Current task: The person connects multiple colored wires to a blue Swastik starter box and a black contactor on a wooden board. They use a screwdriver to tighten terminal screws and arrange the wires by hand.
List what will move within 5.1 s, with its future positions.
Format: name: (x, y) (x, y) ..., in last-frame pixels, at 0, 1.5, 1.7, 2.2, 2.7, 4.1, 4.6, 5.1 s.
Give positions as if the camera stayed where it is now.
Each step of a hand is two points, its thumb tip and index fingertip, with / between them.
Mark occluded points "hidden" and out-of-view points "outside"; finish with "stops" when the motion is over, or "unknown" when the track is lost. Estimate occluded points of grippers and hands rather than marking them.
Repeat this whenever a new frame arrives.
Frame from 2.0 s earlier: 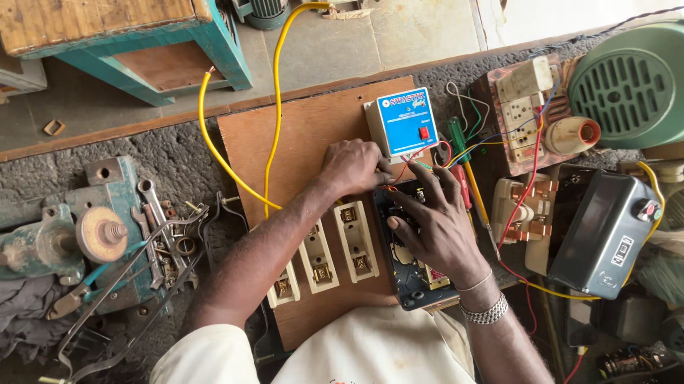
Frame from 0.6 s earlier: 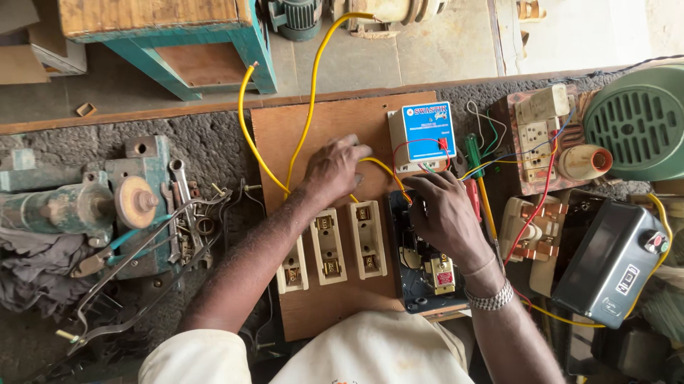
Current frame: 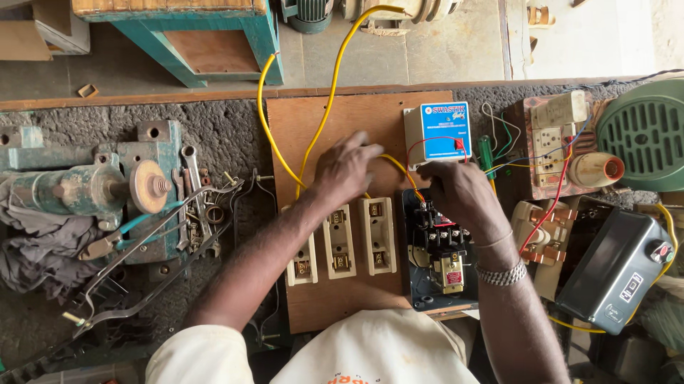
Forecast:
short yellow wire: (386, 158) (371, 178) (369, 181) (366, 184) (372, 183) (399, 177) stops
medium-length yellow wire: (267, 137) (267, 137) (267, 137) (267, 137) (267, 137) (267, 137) (310, 160) (346, 143)
left hand: (367, 172)/(377, 150) (343, 179)/(361, 173) (341, 184)/(356, 180) (356, 193)/(361, 163) (351, 194)/(362, 180) (346, 159)/(347, 150) (310, 141)/(320, 142) (407, 140)/(403, 139)
right hand: (434, 177)/(422, 171) (427, 195)/(416, 176) (424, 195)/(412, 174) (423, 194)/(413, 174) (431, 197)/(414, 175) (443, 198)/(426, 181) (488, 190)/(479, 171) (463, 188)/(450, 179)

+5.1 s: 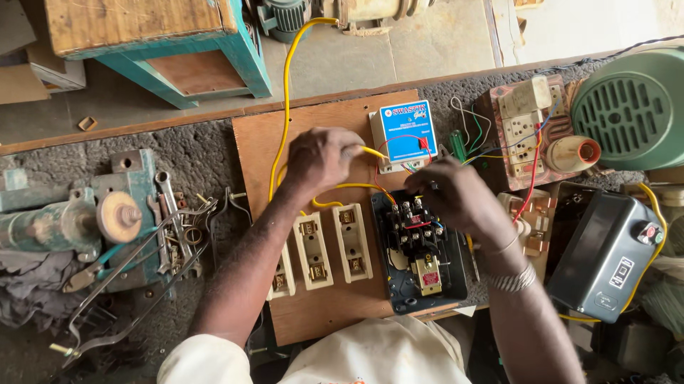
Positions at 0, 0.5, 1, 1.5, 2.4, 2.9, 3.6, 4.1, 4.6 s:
medium-length yellow wire: (305, 156) (297, 163) (308, 165) (307, 165) (308, 170) stops
red-handled screwdriver: (465, 198) (465, 198) (465, 198) (465, 198) (459, 195) (456, 194) (512, 228) (489, 238) (456, 227)
left hand: (363, 147)/(360, 146) (365, 149)/(363, 149) (374, 163)/(368, 164) (373, 170)/(371, 168) (372, 173)/(365, 176) (375, 181)/(373, 180) (376, 175)/(372, 176) (379, 180)/(374, 174) (379, 180)/(374, 173)
right hand: (420, 190)/(408, 181) (404, 214)/(388, 185) (409, 218)/(390, 188) (442, 200)/(420, 180) (453, 196)/(447, 185) (454, 202)/(468, 186) (503, 210)/(568, 209) (486, 234)/(521, 226) (437, 219)/(462, 206)

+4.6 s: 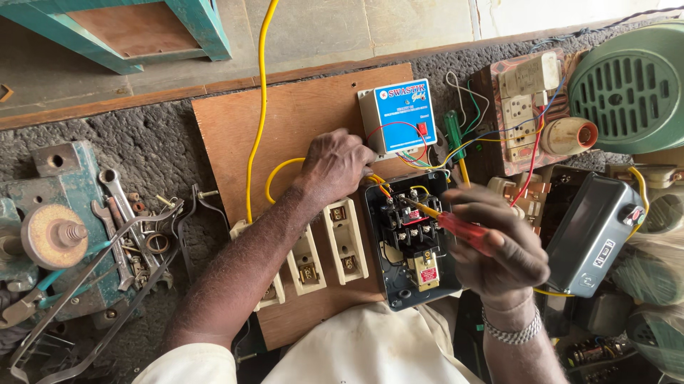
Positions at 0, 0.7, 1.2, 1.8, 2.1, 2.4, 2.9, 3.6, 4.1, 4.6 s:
medium-length yellow wire: (294, 160) (295, 159) (277, 161) (265, 156) (267, 157) (267, 156) (280, 161) (291, 159) stops
red-handled screwdriver: (460, 227) (457, 217) (432, 220) (405, 199) (409, 196) (417, 189) (448, 212) (470, 202) (466, 205) (467, 219)
left hand: (372, 172)/(366, 163) (373, 169)/(371, 159) (359, 166)/(350, 157) (347, 161)/(343, 152) (349, 163)/(343, 154) (349, 163)/(344, 152) (359, 172)/(358, 161) (370, 172)/(368, 160) stops
right hand: (459, 240)/(488, 227) (475, 242)/(504, 210) (402, 222)/(415, 198) (391, 206)/(397, 188) (388, 209)/(397, 193) (396, 206)/(401, 188) (412, 220)/(417, 202) (428, 207)/(432, 189) (428, 210)/(429, 194) (418, 212)/(426, 199)

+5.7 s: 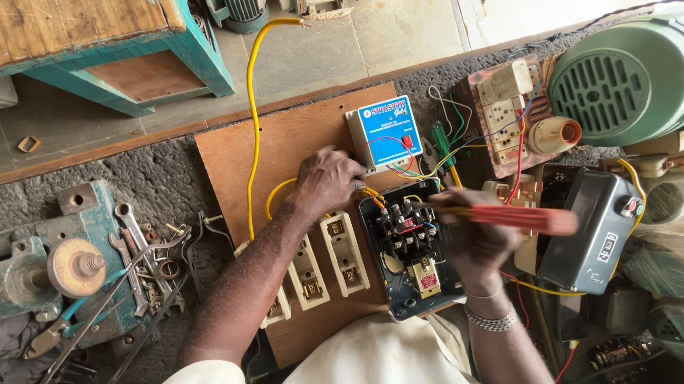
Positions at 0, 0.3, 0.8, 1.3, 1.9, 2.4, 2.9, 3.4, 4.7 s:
medium-length yellow wire: (287, 182) (288, 183) (293, 185) (293, 185) (294, 188) (293, 184) (292, 187) (290, 196) (300, 185)
red-handled screwdriver: (497, 215) (470, 149) (428, 151) stops
left hand: (364, 189)/(362, 176) (350, 175)/(351, 175) (361, 175)/(354, 179) (355, 175)/(352, 178) (350, 174)/(347, 178) (354, 175)/(352, 183) (355, 171)/(354, 185) (346, 191)/(353, 187) (395, 187)/(381, 195)
right hand: (463, 209)/(457, 194) (472, 177)/(476, 165) (412, 206)/(409, 187) (407, 207)/(402, 163) (404, 205)/(407, 165) (404, 206)/(410, 168) (405, 207)/(408, 166) (404, 207)/(410, 166) (416, 206)/(411, 169)

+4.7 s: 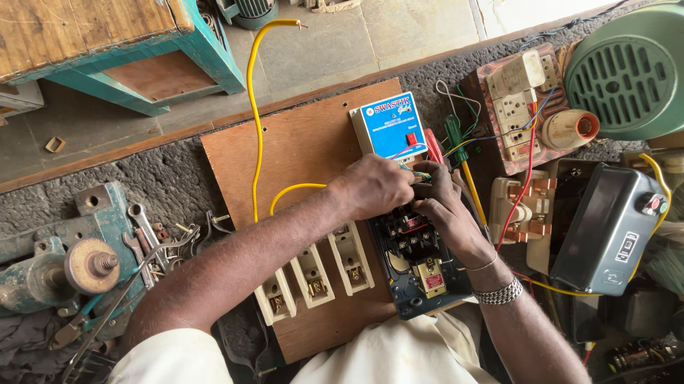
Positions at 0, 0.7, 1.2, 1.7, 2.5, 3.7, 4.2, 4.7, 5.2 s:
medium-length yellow wire: (305, 186) (305, 186) (305, 186) (305, 186) (305, 186) (308, 181) (347, 178) (355, 183) (360, 182)
left hand: (401, 185)/(387, 193) (401, 185)/(394, 194) (400, 188)/(385, 196) (403, 189)/(392, 191) (397, 190)/(385, 200) (381, 199)/(389, 196) (345, 181)/(345, 178) (343, 186)/(352, 183) (346, 179)/(352, 177)
right hand: (420, 205)/(417, 167) (419, 191)/(421, 167) (415, 188)/(417, 168) (419, 183)/(421, 161) (462, 183)/(446, 168) (398, 205)/(394, 192) (394, 209)/(396, 196) (406, 201)/(404, 189) (411, 197)/(406, 190)

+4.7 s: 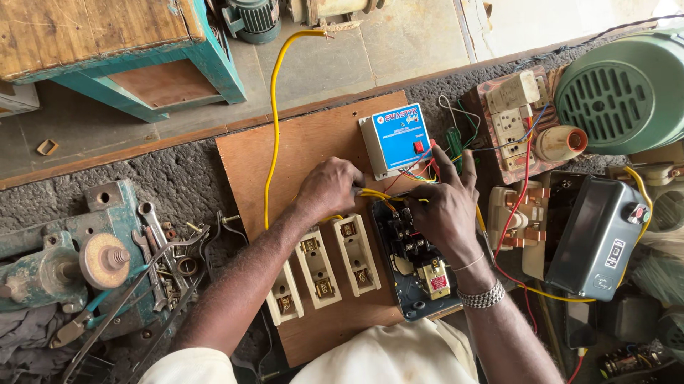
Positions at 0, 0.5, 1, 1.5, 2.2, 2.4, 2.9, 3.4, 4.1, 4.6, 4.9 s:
medium-length yellow wire: (360, 190) (364, 189) (312, 191) (324, 187) stops
left hand: (350, 191)/(359, 189) (353, 185)/(359, 183) (368, 192)/(366, 187) (406, 210)/(397, 191) (403, 199)/(400, 196) (408, 194)/(400, 196) (407, 206)/(410, 191) (407, 202)/(407, 192) (407, 203)/(403, 197) (405, 204)/(405, 197) (400, 199)/(410, 206)
right hand: (412, 206)/(410, 195) (418, 202)/(413, 195) (417, 205)/(417, 205) (427, 198)/(416, 195) (415, 216)/(404, 210) (424, 213)/(407, 204) (423, 245)/(407, 209) (421, 231)/(411, 193) (402, 244)/(411, 212) (401, 235)/(405, 208) (446, 224)/(442, 207)

